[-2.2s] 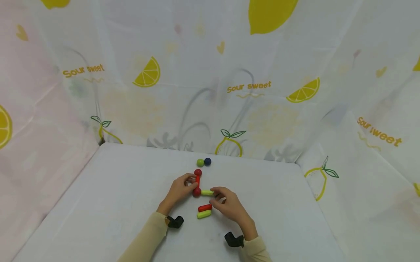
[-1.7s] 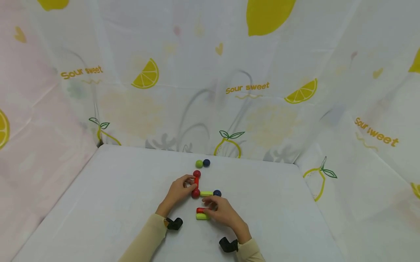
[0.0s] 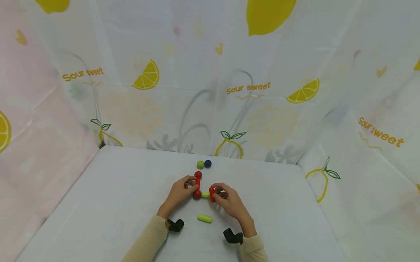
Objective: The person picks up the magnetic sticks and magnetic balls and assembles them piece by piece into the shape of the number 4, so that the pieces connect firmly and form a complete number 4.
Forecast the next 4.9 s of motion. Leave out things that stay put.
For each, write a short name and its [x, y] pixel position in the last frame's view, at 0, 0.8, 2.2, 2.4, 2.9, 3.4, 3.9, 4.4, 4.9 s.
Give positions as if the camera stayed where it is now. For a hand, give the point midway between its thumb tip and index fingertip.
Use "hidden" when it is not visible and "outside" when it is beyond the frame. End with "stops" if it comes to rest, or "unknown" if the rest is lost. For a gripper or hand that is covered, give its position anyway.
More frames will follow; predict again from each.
red magnetic stick: [212, 195] [220, 183] [219, 186] stops
dark blue magnetic ball: [208, 164] [208, 164] [208, 164] [208, 164] [208, 164] [208, 164] [208, 164] [210, 164] [217, 172]
right hand: [208, 191] [217, 180] [218, 180] [218, 175] [213, 167] [208, 163] [205, 164] [208, 164] [214, 172]

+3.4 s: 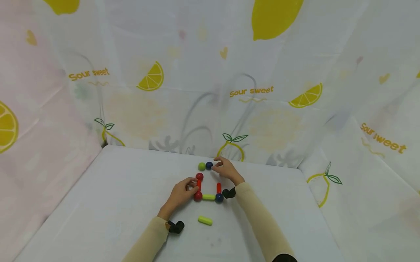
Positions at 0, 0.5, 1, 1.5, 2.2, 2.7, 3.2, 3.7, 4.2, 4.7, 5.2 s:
dark blue magnetic ball: [209, 165] [209, 166] [212, 165] [218, 174] [220, 177] [220, 174] [218, 178] [218, 180] stops
right hand: [209, 165] [206, 166] [209, 165] [216, 174] [218, 176] [218, 174] [216, 178] [216, 180] stops

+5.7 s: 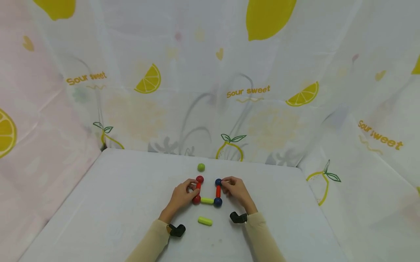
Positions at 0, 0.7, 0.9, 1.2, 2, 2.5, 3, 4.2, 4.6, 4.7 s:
yellow-green magnetic stick: [205, 221] [205, 221] [205, 221] [205, 221] [205, 221] [203, 221] [204, 220] [217, 212] stops
right hand: [219, 182] [218, 190] [219, 193] [220, 199] [207, 217] [201, 225] [202, 223] [215, 216] stops

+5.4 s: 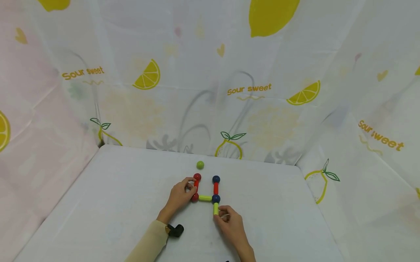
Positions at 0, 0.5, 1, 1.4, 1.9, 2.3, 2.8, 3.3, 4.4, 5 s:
green magnetic ball: [200, 165] [200, 165] [200, 165] [200, 165] [200, 165] [200, 165] [200, 165] [200, 165] [202, 163] [207, 175]
left hand: [192, 185] [192, 185] [192, 185] [192, 185] [191, 182] [192, 166] [199, 160] [199, 165] [200, 164] [205, 176]
right hand: [212, 214] [215, 207] [214, 199] [213, 199] [213, 196] stops

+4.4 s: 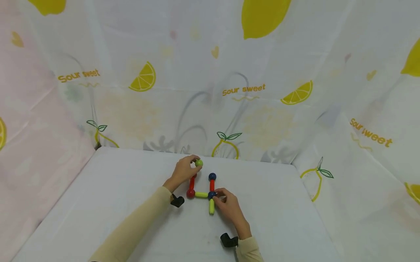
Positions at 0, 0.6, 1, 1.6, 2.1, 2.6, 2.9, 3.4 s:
green magnetic ball: [198, 163] [204, 175] [205, 191] [207, 210] [209, 216] stops
left hand: [197, 164] [202, 176] [203, 192] [203, 211] [206, 218] stops

